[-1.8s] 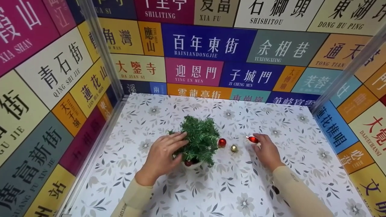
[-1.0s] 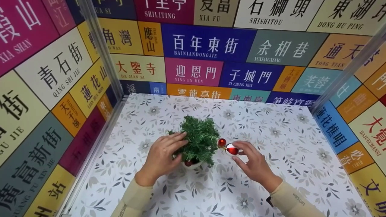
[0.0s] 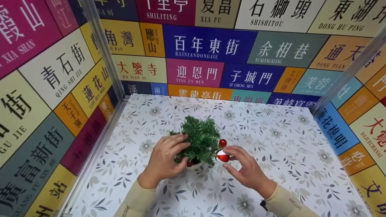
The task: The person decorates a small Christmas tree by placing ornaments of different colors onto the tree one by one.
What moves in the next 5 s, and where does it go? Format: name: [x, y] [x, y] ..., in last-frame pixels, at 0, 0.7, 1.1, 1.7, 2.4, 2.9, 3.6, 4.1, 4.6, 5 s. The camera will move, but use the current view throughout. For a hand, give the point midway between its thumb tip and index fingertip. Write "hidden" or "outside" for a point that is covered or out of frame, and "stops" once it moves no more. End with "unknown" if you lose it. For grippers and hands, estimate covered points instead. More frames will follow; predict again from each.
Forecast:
red and white ball ornament: [223, 156] [214, 162] [212, 163] [210, 171] [210, 172] [209, 173] [202, 176] [202, 170] [202, 168] [203, 166]
left hand: [192, 147] [205, 159] [205, 159] [203, 160] [205, 161] [206, 161] [205, 159] [203, 154] stops
right hand: [228, 155] [219, 160] [217, 161] [216, 167] [216, 167] [211, 167] [210, 164] [212, 157] stops

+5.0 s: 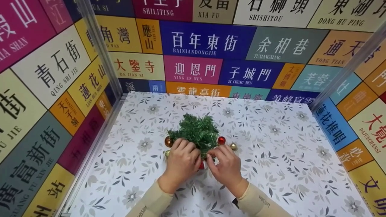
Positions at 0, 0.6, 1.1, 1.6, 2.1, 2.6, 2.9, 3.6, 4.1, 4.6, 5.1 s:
left hand: [201, 150] [201, 149] [201, 150] [202, 150] [201, 145] [195, 143] [195, 143] [195, 143] [192, 143] [187, 141] [183, 140]
right hand: [212, 152] [213, 149] [212, 151] [212, 150] [218, 149] [233, 146] [241, 144] [236, 143] stops

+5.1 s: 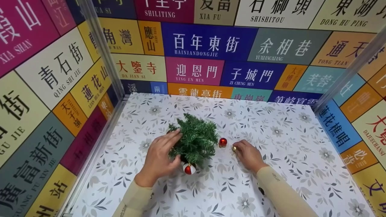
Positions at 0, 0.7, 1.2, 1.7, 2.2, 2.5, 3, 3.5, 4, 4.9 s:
small gold ball ornament: [234, 148] [234, 148] [234, 148] [234, 148] [233, 148] [232, 150] [227, 153] [220, 157] [216, 158] [208, 163]
left hand: [184, 141] [182, 140] [181, 139] [181, 139] [181, 139] [181, 139] [181, 139] [181, 140] [182, 140] [201, 153]
right hand: [237, 146] [238, 146] [237, 145] [238, 145] [237, 145] [235, 146] [230, 151] [225, 154] [221, 155] [213, 158]

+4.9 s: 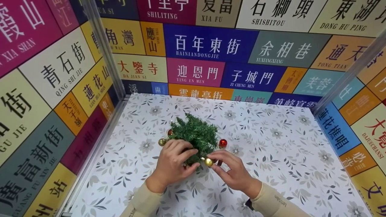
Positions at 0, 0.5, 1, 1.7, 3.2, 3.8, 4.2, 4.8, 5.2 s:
small gold ball ornament: [209, 162] [207, 161] [203, 167] [202, 168] [194, 165] [194, 167] [194, 167] stops
left hand: [202, 153] [200, 154] [198, 155] [202, 156] [194, 153] stops
right hand: [214, 158] [213, 158] [208, 164] [205, 161] [203, 155] [203, 158] [203, 159] [203, 157] [205, 154]

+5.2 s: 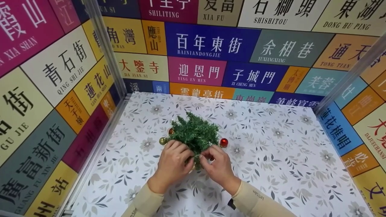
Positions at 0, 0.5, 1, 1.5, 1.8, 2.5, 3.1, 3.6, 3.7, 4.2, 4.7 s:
left hand: [196, 152] [196, 152] [196, 150] [194, 144] [194, 144] [195, 144] [193, 144] [190, 143] [189, 142] [187, 142] unknown
right hand: [205, 153] [205, 157] [208, 156] [230, 146] [238, 142] [229, 137] stops

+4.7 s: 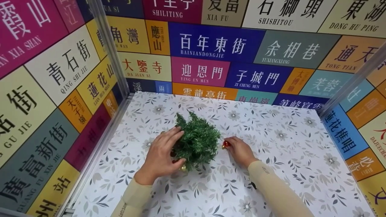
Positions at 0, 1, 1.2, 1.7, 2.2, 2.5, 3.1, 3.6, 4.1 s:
shiny red ball ornament: [226, 144] [228, 144] [231, 144] [232, 148] [225, 151] [221, 154] [214, 155] [209, 157] [207, 159]
right hand: [229, 140] [231, 140] [235, 141] [235, 144] [229, 150] [224, 151] [218, 152] [213, 154] [210, 156]

